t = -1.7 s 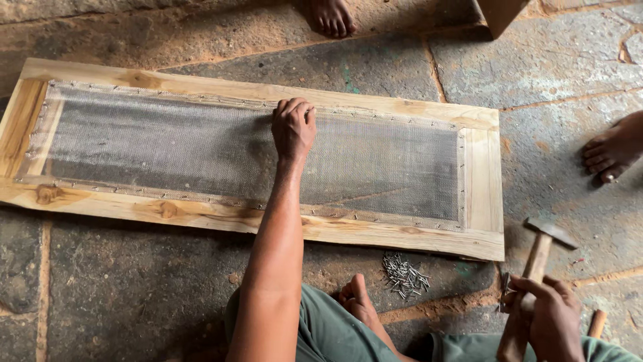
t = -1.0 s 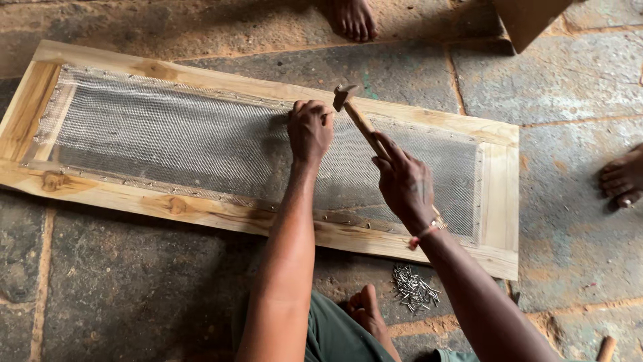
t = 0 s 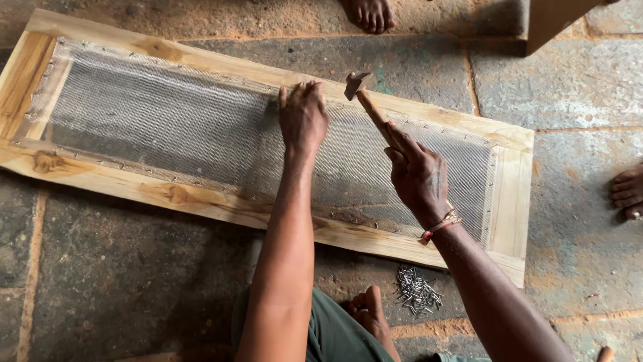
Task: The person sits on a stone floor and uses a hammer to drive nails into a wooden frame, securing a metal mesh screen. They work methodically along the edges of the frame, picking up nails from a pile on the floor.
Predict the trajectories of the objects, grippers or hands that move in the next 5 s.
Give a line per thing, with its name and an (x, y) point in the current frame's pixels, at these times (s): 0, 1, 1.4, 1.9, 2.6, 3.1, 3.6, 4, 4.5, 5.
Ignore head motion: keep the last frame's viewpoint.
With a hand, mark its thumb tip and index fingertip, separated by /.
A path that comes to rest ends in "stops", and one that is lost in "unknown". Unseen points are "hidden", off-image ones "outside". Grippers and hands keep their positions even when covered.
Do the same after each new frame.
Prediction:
wooden-handled hammer: (387, 131) (386, 131) (392, 128) (397, 123) (396, 117) (396, 121) (546, 297) (523, 312) (514, 305) (514, 305)
left hand: (317, 99)/(318, 86) (322, 108)/(319, 87) (324, 102)/(321, 84) (323, 105)/(322, 83) (323, 104)/(322, 84) (327, 105)/(323, 85) (346, 108)/(340, 77) (442, 232)/(457, 187) (396, 248)/(389, 226) (401, 249)/(395, 230)
right hand: (390, 149)/(390, 128) (392, 146)/(387, 130) (413, 137)/(391, 120) (410, 134)/(395, 114) (399, 137)/(393, 118) (396, 141)/(392, 118) (522, 285)/(540, 273) (495, 306)/(515, 304) (522, 323)/(534, 319) (563, 347)/(566, 338)

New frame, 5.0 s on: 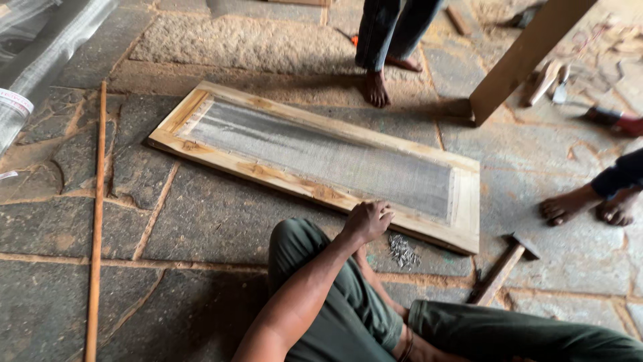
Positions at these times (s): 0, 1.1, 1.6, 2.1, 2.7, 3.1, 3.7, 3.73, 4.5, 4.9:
left hand: (390, 217)/(385, 208) (381, 215)/(377, 203) (293, 187)/(292, 181) (358, 224)/(361, 225) (349, 212)/(353, 223) (352, 214)/(356, 220) (355, 215)/(356, 219) (355, 215)/(357, 219) (348, 208)/(353, 221) (349, 205)/(352, 205)
right hand: (538, 287)/(546, 286) outside (541, 246)/(533, 247) (444, 223)/(476, 225) (449, 217)/(461, 239) (450, 217)/(462, 238) (447, 222)/(465, 237) (447, 223)/(465, 237) (449, 221)/(465, 238) (439, 225)/(457, 236)

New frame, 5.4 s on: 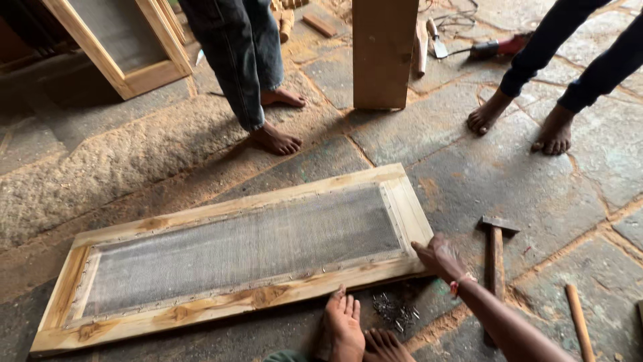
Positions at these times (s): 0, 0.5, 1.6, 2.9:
wooden frame with mesh screen: (244, 251) (244, 251) (250, 247) (292, 238)
left hand: (336, 293)/(341, 286) (327, 289)/(332, 290) (348, 269)/(344, 270) (321, 214)/(287, 206)
right hand: (413, 243)/(432, 250) (413, 246)/(435, 259) (418, 280)/(434, 243) (449, 268)/(446, 275)

